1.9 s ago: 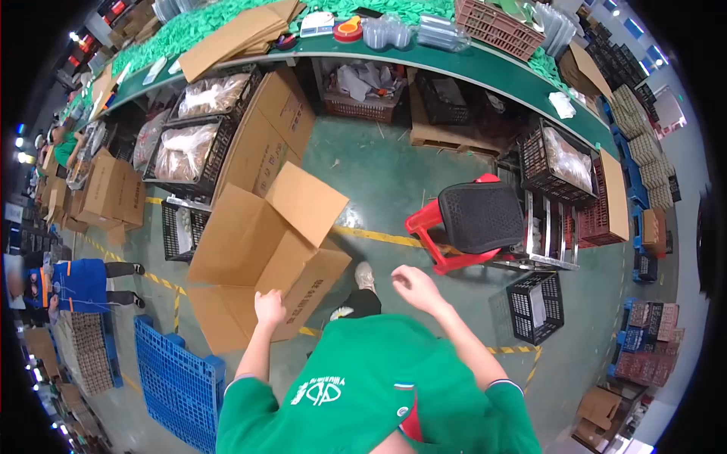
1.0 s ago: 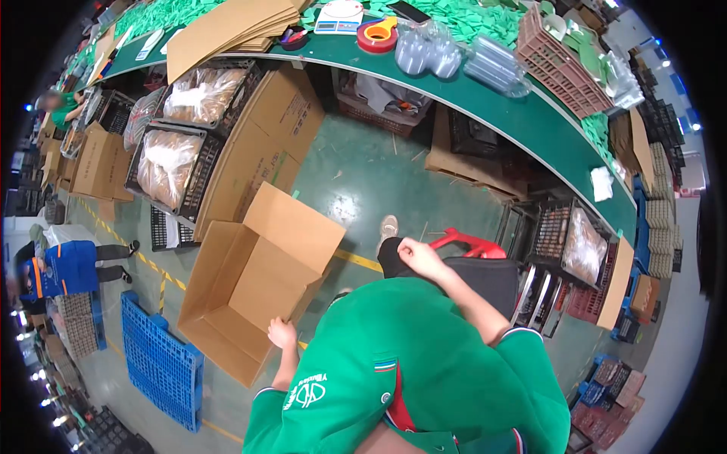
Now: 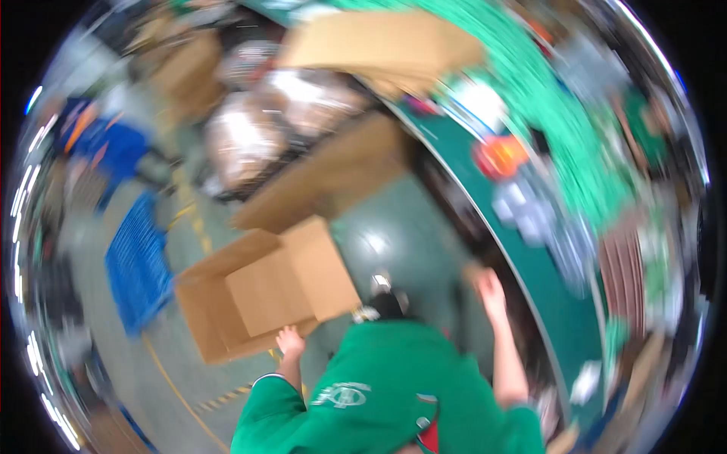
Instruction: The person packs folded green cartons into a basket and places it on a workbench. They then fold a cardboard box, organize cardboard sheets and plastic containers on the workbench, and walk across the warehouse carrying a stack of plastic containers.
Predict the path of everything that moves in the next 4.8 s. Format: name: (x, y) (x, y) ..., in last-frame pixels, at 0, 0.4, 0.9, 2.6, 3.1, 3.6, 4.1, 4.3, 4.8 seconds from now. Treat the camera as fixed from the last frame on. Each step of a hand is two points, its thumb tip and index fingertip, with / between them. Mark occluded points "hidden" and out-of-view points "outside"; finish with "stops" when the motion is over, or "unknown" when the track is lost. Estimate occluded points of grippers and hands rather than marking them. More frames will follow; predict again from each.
open cardboard box: (267, 293) (252, 299) (252, 303) (258, 293) (264, 294) (265, 293) (261, 291) (250, 293) (248, 325)
left hand: (302, 339)/(295, 329) (299, 337)/(297, 333) (306, 343)/(303, 331) (339, 298)/(316, 294) (323, 292)/(308, 297) (355, 276)/(350, 277) (343, 302)/(348, 299) (315, 308)/(317, 306) (188, 411)/(191, 411)
right hand: (479, 280)/(478, 278) (434, 270)/(434, 271) (420, 264)/(418, 268) (436, 281)/(434, 284) (434, 281)/(435, 280) (438, 275)/(437, 278) (428, 276)/(428, 280) (420, 272)/(418, 276) (320, 283)/(322, 282)

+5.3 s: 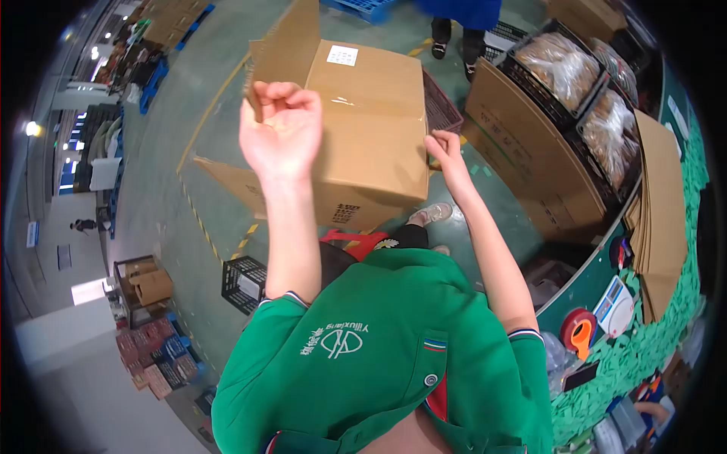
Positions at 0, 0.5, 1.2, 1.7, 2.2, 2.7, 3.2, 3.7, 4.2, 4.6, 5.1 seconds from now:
open cardboard box: (346, 136) (316, 143) (351, 74) (372, 93) (359, 123) (320, 131) stops
medium stack of clear plastic containers: (552, 354) (552, 354) (552, 354) (552, 354) (552, 354) (552, 354) (552, 354) (552, 354) (552, 354) (534, 370) (536, 382)
left hand: (247, 90)/(252, 90) (223, 110)/(239, 114) (392, 84)/(399, 83) (409, 135)/(420, 143) (425, 129)/(428, 134) (430, 202)/(432, 203) (424, 200)/(424, 198) (460, 175)/(458, 182) (555, 342)/(562, 327) (541, 352)/(552, 341) (544, 361)/(568, 359)
right hand: (426, 139)/(437, 134) (383, 178)/(393, 174) (431, 168)/(439, 169) (476, 223)/(477, 224) (482, 229)/(481, 230) (465, 249)/(465, 249) (470, 254)/(469, 257) (464, 296)/(461, 295) (494, 404)/(492, 405) (512, 385)/(506, 383) (514, 388)/(515, 382)

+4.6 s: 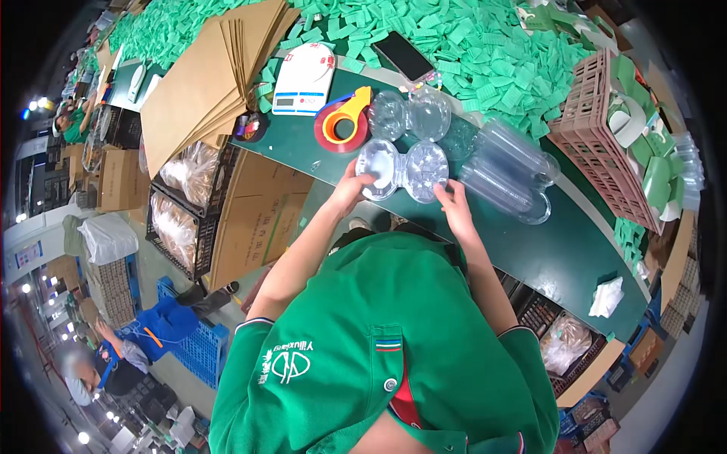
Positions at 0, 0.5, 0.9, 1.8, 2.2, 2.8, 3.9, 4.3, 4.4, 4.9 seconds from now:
medium stack of clear plastic containers: (402, 170) (399, 190) (359, 174) (130, 120) (113, 120) (131, 86) (135, 80) stops
left hand: (374, 181)/(366, 158) (361, 207)/(346, 166) (329, 228)/(291, 171) (128, 146)/(137, 135) (112, 129)/(118, 127) (140, 85)/(138, 92) (189, 125)/(185, 114) (252, 98)/(254, 81) (271, 105)/(278, 88) (228, 124)/(232, 110)
right hand: (434, 190)/(442, 185) (433, 189)/(432, 181) (416, 152)/(418, 131) (181, 97)/(182, 86) (180, 110)/(176, 99) (181, 108)/(176, 97) (221, 130)/(222, 128) (380, 139)/(390, 131) (383, 140)/(403, 132) (383, 110)/(392, 108)

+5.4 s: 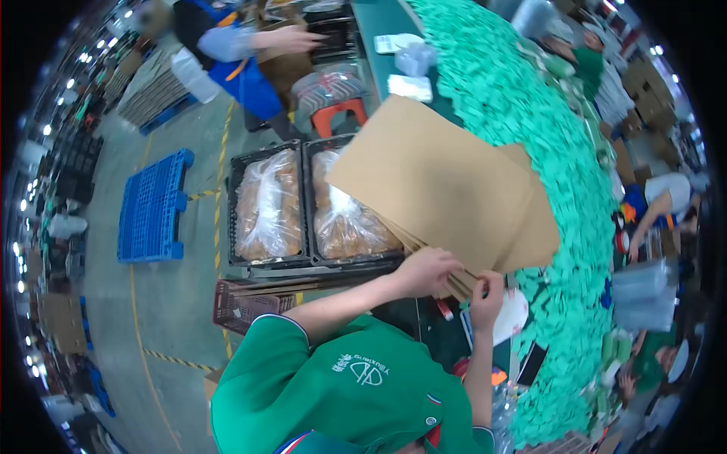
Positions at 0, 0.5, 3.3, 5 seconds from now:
small clear plastic bag: hidden hidden (429, 195) (446, 220)
left hand: (446, 275)/(458, 269) (421, 273)/(429, 270) (418, 230)/(425, 215) (424, 219)/(431, 214)
right hand: (483, 284)/(484, 281) (513, 339)/(514, 336) (498, 355)/(505, 361) unknown

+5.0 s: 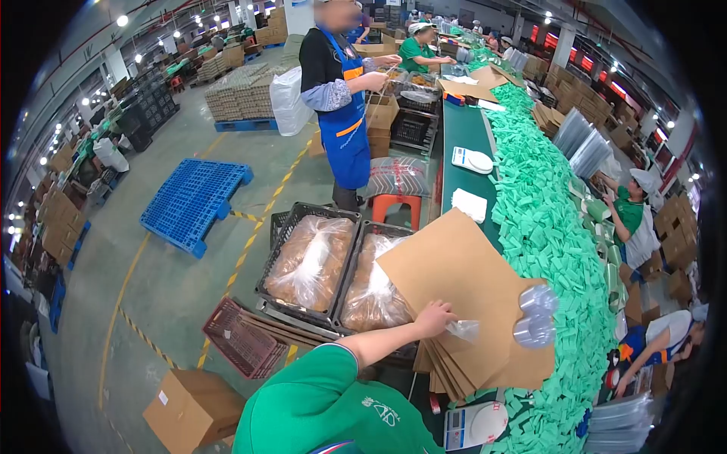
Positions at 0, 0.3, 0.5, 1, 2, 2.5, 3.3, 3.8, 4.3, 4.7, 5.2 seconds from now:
small clear plastic bag: (462, 329) (456, 334) (442, 366) (504, 421) outside stops
left hand: (447, 322)/(454, 320) (442, 330)/(448, 327) (437, 363)/(446, 361) (520, 417)/(532, 417) outside outside outside outside outside outside outside

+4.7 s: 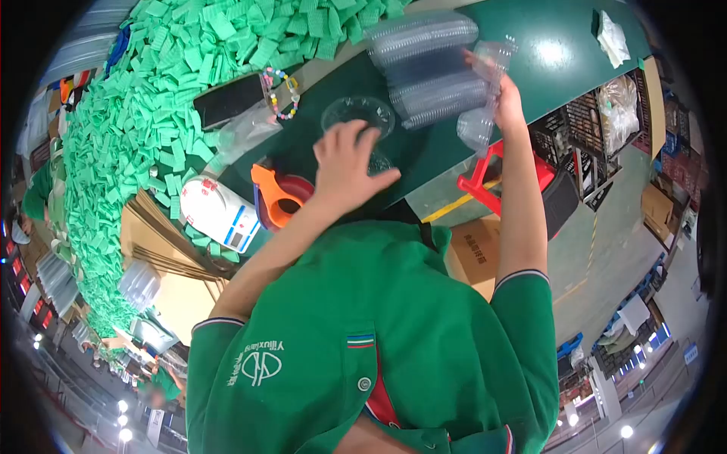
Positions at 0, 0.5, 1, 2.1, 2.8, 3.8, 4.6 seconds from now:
short stack of clear plastic containers: (484, 95) (488, 95) (488, 96) (473, 125) (462, 160) (548, 192) (486, 184)
tall stack of clear plastic containers: (425, 68) (425, 68) (425, 68) (423, 89) (428, 115) (439, 163) (431, 163)
single clear plastic clamshell container: (359, 131) (330, 138) (350, 82) (511, 157) stops
left hand: (386, 170)/(375, 135) (365, 156)/(373, 139) (354, 105)/(336, 79) (401, 130)/(374, 79) (438, 177)/(475, 145) (411, 183)/(434, 181) (406, 112)/(422, 84)
right hand: (493, 67)/(469, 60) (495, 66)/(472, 59) (496, 66)/(472, 56) (482, 94)/(462, 83) (477, 139)/(465, 133) (579, 193)/(584, 179) (502, 141)/(492, 131)

